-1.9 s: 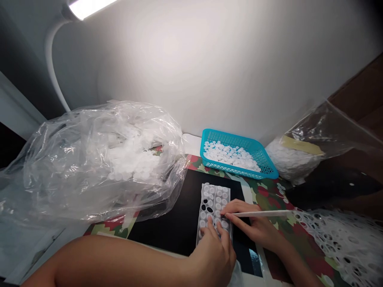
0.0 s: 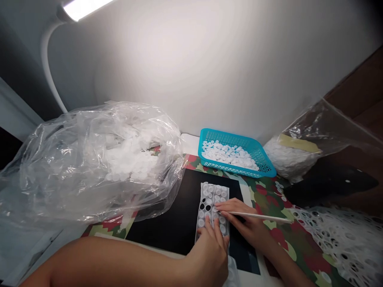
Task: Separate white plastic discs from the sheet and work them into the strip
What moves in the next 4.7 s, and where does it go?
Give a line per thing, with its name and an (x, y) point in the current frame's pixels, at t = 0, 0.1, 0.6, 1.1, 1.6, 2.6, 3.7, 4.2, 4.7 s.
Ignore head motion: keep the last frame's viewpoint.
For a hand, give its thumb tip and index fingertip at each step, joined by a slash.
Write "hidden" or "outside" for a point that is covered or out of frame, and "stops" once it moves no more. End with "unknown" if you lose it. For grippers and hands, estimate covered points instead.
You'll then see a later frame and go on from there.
long white stick tool: (254, 216) (256, 223) (251, 241) (257, 215) (261, 200) (260, 199) (281, 182) (277, 164) (285, 177)
small white plastic disc: hidden hidden hidden (218, 205) (223, 201) (227, 207) (242, 185) hidden hidden
left hand: (222, 260)/(227, 236) (222, 263)/(227, 236) (223, 257)/(227, 237) (222, 254)/(228, 238) (222, 256)/(227, 238) (224, 258)/(228, 238) (222, 255)/(225, 236) outside/(229, 235) outside/(231, 226)
right hand: (225, 214)/(217, 211) (225, 217)/(217, 215) (223, 218)/(213, 210) (228, 207)/(219, 201) (232, 196)/(226, 194) (236, 205)/(232, 210) (250, 180)/(244, 183) (253, 159)/(247, 157) (259, 166)/(249, 161)

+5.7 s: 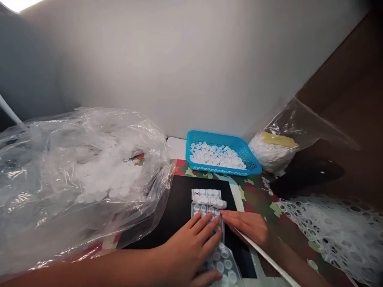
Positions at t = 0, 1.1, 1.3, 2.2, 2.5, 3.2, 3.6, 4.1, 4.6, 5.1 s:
long white stick tool: (263, 254) (259, 249) (261, 247) (265, 239) (260, 231) (258, 247) (256, 246) (263, 234) (264, 236) (263, 246)
translucent sheet of white discs: (209, 227) (212, 232) stops
left hand: (221, 279)/(225, 233) (222, 278)/(224, 232) (220, 280)/(224, 232) (222, 273)/(223, 220) (221, 267)/(221, 221) (220, 266)/(222, 219) (219, 269)/(222, 221) (219, 270)/(220, 222) (219, 267)/(220, 226) (218, 267)/(222, 225)
right hand: (234, 227)/(221, 218) (231, 218)/(221, 216) (233, 213)/(224, 210) (231, 217)/(225, 216) (231, 211)/(225, 209) (230, 217)/(220, 216) (232, 212)/(221, 208) (228, 212)/(224, 210) (230, 222)/(224, 221) (229, 224)/(221, 222)

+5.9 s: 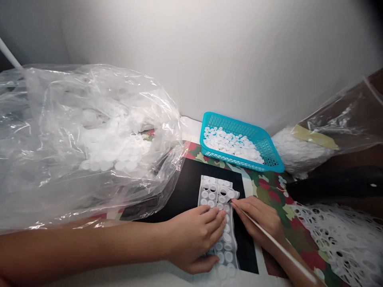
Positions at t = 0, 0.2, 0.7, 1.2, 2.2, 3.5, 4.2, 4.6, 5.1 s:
long white stick tool: (273, 241) (287, 230) (280, 236) (281, 242) (282, 241) (280, 245) (273, 253) (273, 250) (275, 237)
left hand: (219, 261)/(228, 223) (219, 262)/(228, 223) (220, 262)/(229, 223) (221, 261)/(229, 222) (220, 262)/(228, 215) (222, 260)/(228, 216) (222, 258)/(226, 220) (222, 258)/(226, 221) (220, 260)/(225, 224)
right hand: (240, 209)/(233, 206) (241, 211)/(238, 210) (236, 211)/(232, 211) (237, 213)/(233, 215) (239, 214)/(233, 214) (241, 214)/(233, 211) (235, 217)/(227, 216) (236, 215)/(226, 214) (235, 206)/(231, 207)

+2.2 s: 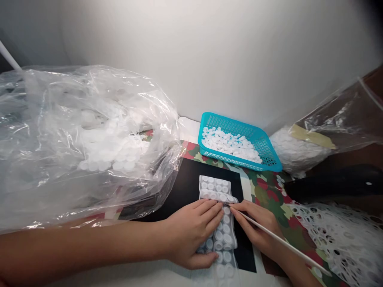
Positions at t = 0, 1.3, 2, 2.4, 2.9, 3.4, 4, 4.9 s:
long white stick tool: (279, 239) (277, 243) (270, 251) (270, 249) (271, 236) (260, 233) (252, 233) (251, 225)
left hand: (218, 261)/(226, 214) (219, 259)/(225, 215) (219, 256)/(224, 219) (219, 256)/(224, 220) (218, 259)/(223, 223) (220, 258)/(223, 225) (220, 264)/(224, 222) (220, 263)/(221, 226)
right hand: (236, 213)/(231, 213) (238, 213)/(230, 210) (233, 216)/(225, 216) (233, 214)/(224, 213) (233, 205)/(228, 206) (224, 212)/(218, 211) (224, 201)/(215, 197) (217, 207)/(211, 205)

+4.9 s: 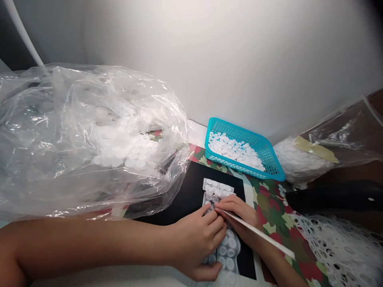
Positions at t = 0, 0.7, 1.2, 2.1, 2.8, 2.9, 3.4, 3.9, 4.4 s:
long white stick tool: (255, 231) (250, 238) (257, 207) (254, 218) (252, 253) (252, 240) (265, 244) (265, 241) (252, 259)
right hand: (221, 211)/(216, 209) (222, 207)/(211, 203) (224, 201)/(223, 203) (221, 214)/(217, 214) (222, 211)/(212, 206) (224, 207)/(215, 203) (227, 221)/(222, 221) (227, 222)/(222, 223) (229, 222)/(218, 215)

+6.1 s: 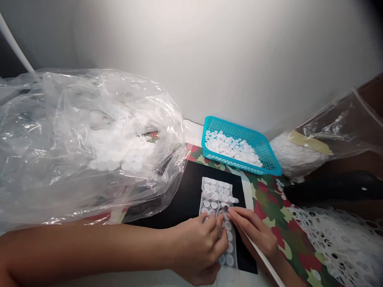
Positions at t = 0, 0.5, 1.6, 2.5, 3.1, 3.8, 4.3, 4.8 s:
long white stick tool: (261, 254) (263, 248) (281, 246) (266, 249) (270, 249) (264, 255) (266, 247) (269, 243)
right hand: (239, 223)/(227, 214) (238, 216)/(229, 208) (238, 220)/(234, 219) (238, 216)/(231, 214) (236, 219)/(229, 218) (235, 218)/(226, 213) (236, 215)/(227, 212) (238, 213)/(230, 210)

